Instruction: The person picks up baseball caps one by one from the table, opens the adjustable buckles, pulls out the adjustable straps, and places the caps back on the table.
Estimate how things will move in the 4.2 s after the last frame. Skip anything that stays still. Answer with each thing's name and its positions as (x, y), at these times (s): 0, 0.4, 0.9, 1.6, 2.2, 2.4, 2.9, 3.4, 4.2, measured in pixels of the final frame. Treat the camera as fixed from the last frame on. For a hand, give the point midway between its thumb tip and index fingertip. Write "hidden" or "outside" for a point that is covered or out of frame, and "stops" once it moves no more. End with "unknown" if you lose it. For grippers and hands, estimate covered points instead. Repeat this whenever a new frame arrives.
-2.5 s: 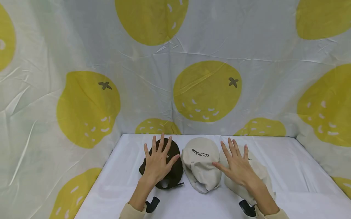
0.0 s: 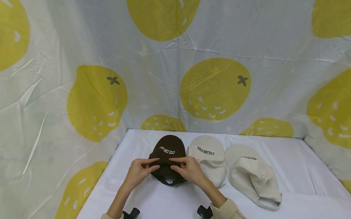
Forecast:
dark brown baseball cap: (169, 160) (169, 160) (168, 161) (173, 173) (179, 177) (178, 174) (175, 164) (174, 158) (173, 154)
left hand: (156, 164) (156, 163) (157, 162) (160, 159) (166, 160) (165, 156) (162, 146) (160, 139) (162, 134)
right hand: (166, 164) (166, 164) (168, 162) (175, 160) (182, 160) (187, 158) (200, 160) (200, 160) (198, 153)

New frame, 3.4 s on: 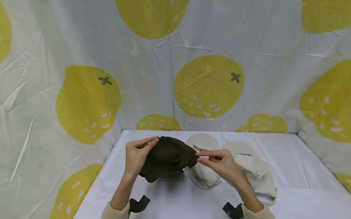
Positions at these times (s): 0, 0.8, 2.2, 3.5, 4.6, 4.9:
left hand: (154, 139) (156, 134) (175, 152) (169, 146) (170, 147) (175, 144)
right hand: (195, 159) (192, 152) (192, 148) (186, 153) stops

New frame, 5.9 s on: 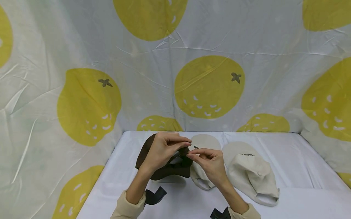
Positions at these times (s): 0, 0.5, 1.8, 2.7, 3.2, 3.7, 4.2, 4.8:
left hand: (187, 144) (179, 147) (158, 143) (162, 144) (168, 148) (169, 149) (164, 147) (170, 155)
right hand: (186, 156) (186, 156) (186, 157) (185, 157) (183, 158) (182, 161) (182, 160) (183, 156)

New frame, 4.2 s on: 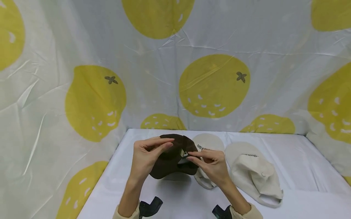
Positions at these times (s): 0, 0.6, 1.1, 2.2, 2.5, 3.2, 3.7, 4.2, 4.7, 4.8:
left hand: (168, 144) (174, 152) (177, 153) (178, 153) (179, 155) (178, 157) (172, 167) (170, 177) (156, 151) (156, 147)
right hand: (186, 158) (187, 154) (186, 155) (187, 154) (187, 154) (188, 155) (192, 151) (196, 150) (190, 157) (189, 158)

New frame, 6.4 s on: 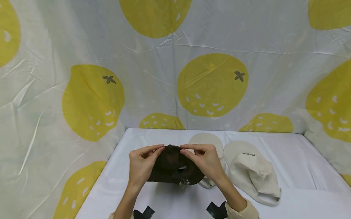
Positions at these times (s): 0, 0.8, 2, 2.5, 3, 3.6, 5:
dark brown baseball cap: (173, 165) (166, 153) (159, 154) (163, 153) stops
left hand: (161, 148) (154, 135) (147, 141) (147, 149) (147, 153) (174, 149) (189, 160)
right hand: (177, 150) (167, 138) (159, 142) (159, 151) (162, 154) (186, 147) (197, 159)

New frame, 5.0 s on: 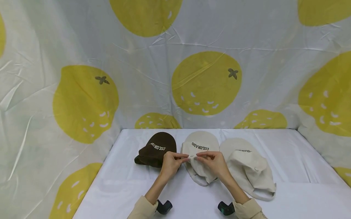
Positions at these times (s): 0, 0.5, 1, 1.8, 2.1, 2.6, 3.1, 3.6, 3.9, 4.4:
cream baseball cap: (201, 158) (201, 157) (201, 160) (203, 164) (203, 166) (204, 168) (203, 166) (200, 164) (198, 162) (196, 161)
left hand: (185, 159) (186, 158) (191, 152) (193, 148) (194, 147) (194, 146) (191, 143) (188, 140) (187, 139) (186, 138)
right hand: (193, 158) (194, 158) (200, 152) (204, 148) (204, 148) (206, 147) (206, 149) (202, 154) (198, 155) (193, 156)

